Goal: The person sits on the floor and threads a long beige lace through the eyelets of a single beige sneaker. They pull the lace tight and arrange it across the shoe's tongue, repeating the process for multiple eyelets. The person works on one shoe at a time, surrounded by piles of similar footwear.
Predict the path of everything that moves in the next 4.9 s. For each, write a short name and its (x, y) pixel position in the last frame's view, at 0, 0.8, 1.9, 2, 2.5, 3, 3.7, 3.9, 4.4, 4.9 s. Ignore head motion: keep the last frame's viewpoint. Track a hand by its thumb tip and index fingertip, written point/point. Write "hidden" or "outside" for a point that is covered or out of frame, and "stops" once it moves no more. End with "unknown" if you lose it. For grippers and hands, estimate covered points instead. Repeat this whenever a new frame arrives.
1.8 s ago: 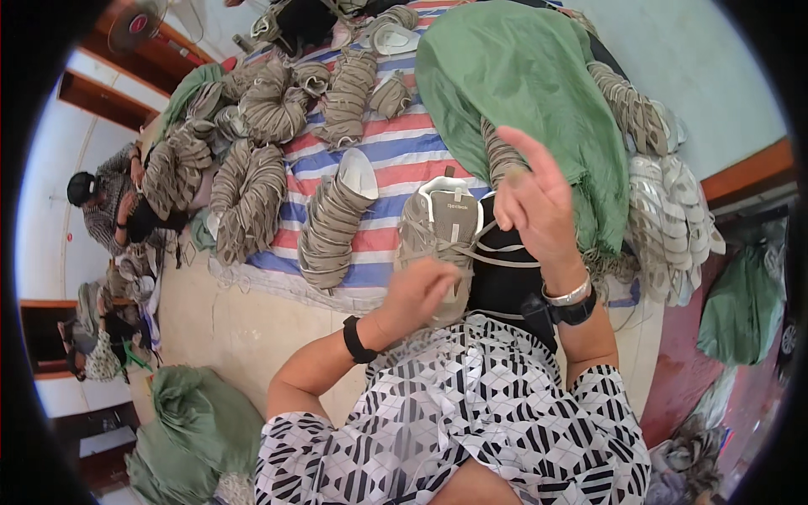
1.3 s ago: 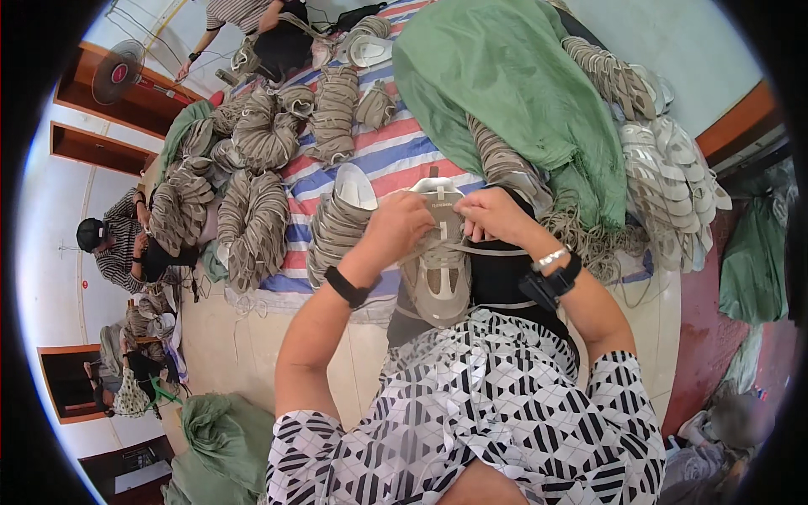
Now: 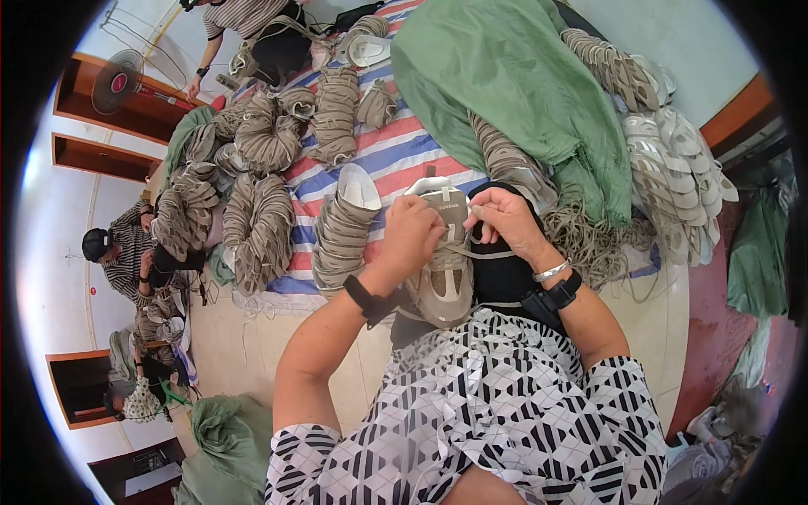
left hand: (438, 230)/(436, 225) (435, 227)/(442, 218) (448, 225)/(450, 213) (449, 223)/(450, 212) (461, 215)/(466, 193) (429, 225)/(420, 223) (423, 232)/(422, 227) (425, 230)/(421, 226) (444, 230)/(429, 224) (435, 240)/(426, 256)
right hand: (478, 208)/(473, 207) (482, 206)/(479, 206) (451, 190)/(450, 192) (452, 183)/(450, 186) (467, 191)/(464, 189) (459, 218)/(461, 216) (463, 227)/(467, 221) (457, 223)/(460, 220) (454, 215)/(457, 219) (464, 238)/(474, 238)

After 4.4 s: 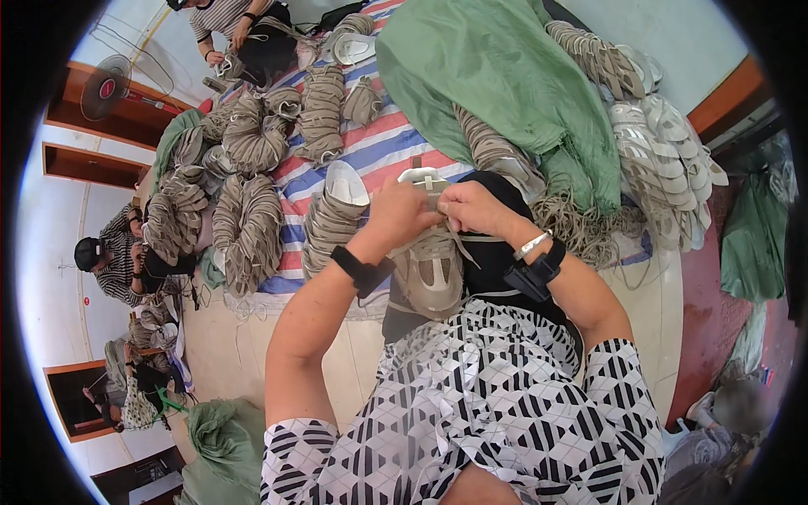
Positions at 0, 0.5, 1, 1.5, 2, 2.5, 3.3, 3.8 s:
left hand: (433, 221)/(417, 215) (424, 230)/(416, 246) (311, 171)/(328, 161) (299, 201)/(312, 194) (407, 221)/(420, 209) (408, 216)/(398, 190) (353, 203)/(354, 193) (292, 200)/(294, 189)
right hand: (443, 205)/(446, 209) (453, 228)/(463, 228) (474, 169)/(487, 196) (598, 193)/(593, 195) (470, 219)/(463, 208) (490, 212)/(495, 214) (466, 242)/(463, 233) (476, 207)/(479, 198)

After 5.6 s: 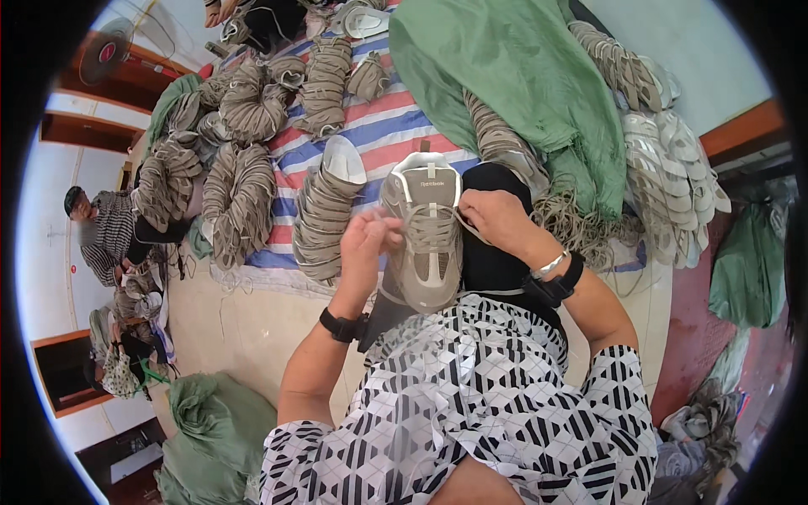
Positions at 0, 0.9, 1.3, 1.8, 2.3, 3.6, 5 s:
left hand: (379, 220)/(383, 209) (412, 216)/(409, 226) (412, 206)/(404, 213) (392, 205)/(402, 189) (438, 209)/(443, 197) (416, 200)/(419, 192) (418, 195)/(416, 190)
right hand: (467, 214)/(464, 208) (462, 197)/(466, 197) (477, 147)/(468, 153) (461, 200)/(461, 195) (479, 215)/(476, 209) (461, 241)/(466, 232) (449, 209)/(451, 205)

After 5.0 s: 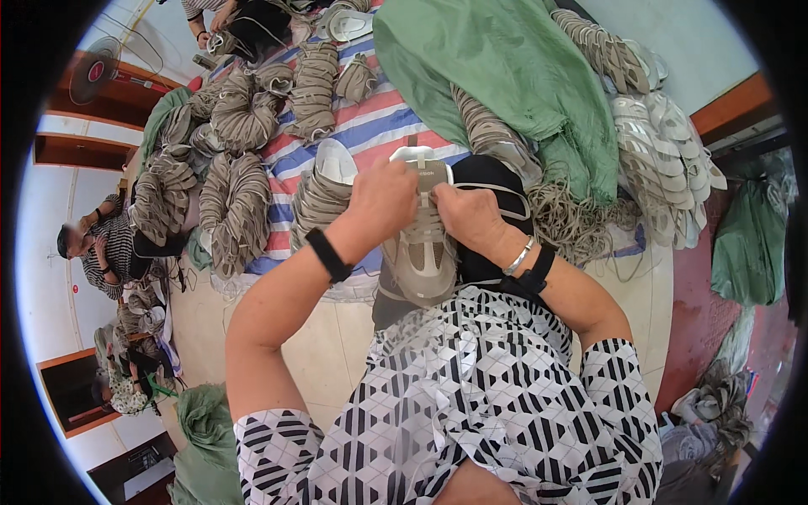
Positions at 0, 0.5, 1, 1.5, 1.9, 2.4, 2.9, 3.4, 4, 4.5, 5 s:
beige sneaker: (420, 231) (419, 231) (419, 252) (415, 228) (421, 230) (418, 230) (422, 230) (417, 226) (420, 226) (423, 229) (422, 233)
long beige shoelace: (425, 216) (424, 216) (441, 230) (420, 216) (427, 214) (423, 216) (425, 217) (423, 211) (425, 210) (434, 215) (420, 220)
left hand: (410, 191)/(408, 186) (416, 195)/(421, 182) (426, 211)/(411, 212) (332, 163)/(330, 150) (412, 199)/(415, 183) (409, 191)/(409, 183) (409, 199)/(400, 193) (356, 206)/(353, 229) (392, 193)/(405, 179) (385, 208)/(394, 178) (388, 205)/(382, 192)
right hand: (442, 203)/(443, 199) (439, 197)/(442, 197) (445, 204)/(445, 201) (448, 201)/(446, 200) (470, 202)/(467, 206) (440, 206)/(441, 203) (438, 195)/(444, 191) (468, 199)/(470, 190) (499, 141)/(478, 145) (634, 136)/(630, 121) (410, 198)/(408, 193)

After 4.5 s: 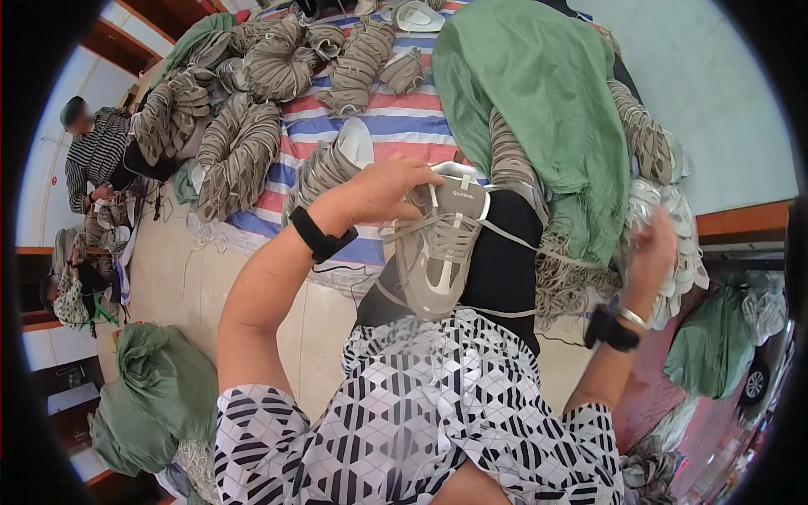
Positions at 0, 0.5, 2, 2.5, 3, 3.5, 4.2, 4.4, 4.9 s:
long beige shoelace: (449, 231) (444, 233) (518, 248) (487, 223) (442, 220) (445, 221) stops
left hand: (415, 210)/(435, 186) (417, 208)/(419, 195) (507, 244)/(518, 235) (436, 135)/(440, 145) (213, 165)/(215, 160) (395, 178)/(399, 173) (417, 202)/(410, 212) (420, 200)/(411, 204) (416, 209)/(439, 193)
right hand: (653, 226)/(653, 212) (440, 209)/(439, 204) (779, 240)/(775, 273) (754, 245)/(752, 232) (612, 237)/(605, 238) (487, 221)/(486, 224) (485, 222)/(484, 224) (485, 222)/(484, 225) (492, 218)/(485, 211)

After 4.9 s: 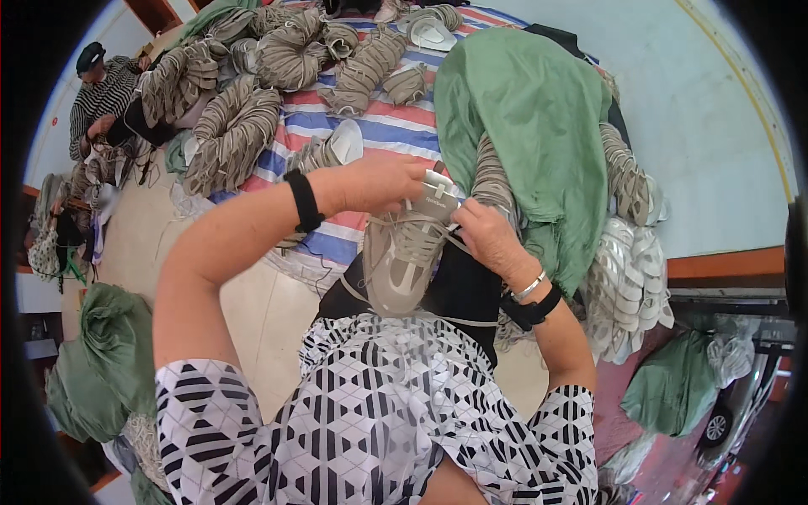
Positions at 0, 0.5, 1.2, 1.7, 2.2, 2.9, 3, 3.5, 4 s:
left hand: (393, 210)/(418, 198) (422, 212)/(414, 203) (480, 140)/(490, 159) (357, 141)/(369, 142) (349, 140)/(361, 142) (367, 153)/(368, 156) (393, 187)/(385, 182) (395, 217)/(400, 205) (384, 206)/(389, 204)
right hand: (464, 230)/(459, 221) (448, 226)/(455, 225) (479, 148)/(457, 163) (528, 204)/(516, 220) (454, 234)/(448, 243) (499, 226)/(493, 231) (475, 225)/(474, 230) (447, 256)/(446, 267) (482, 269)/(479, 271)

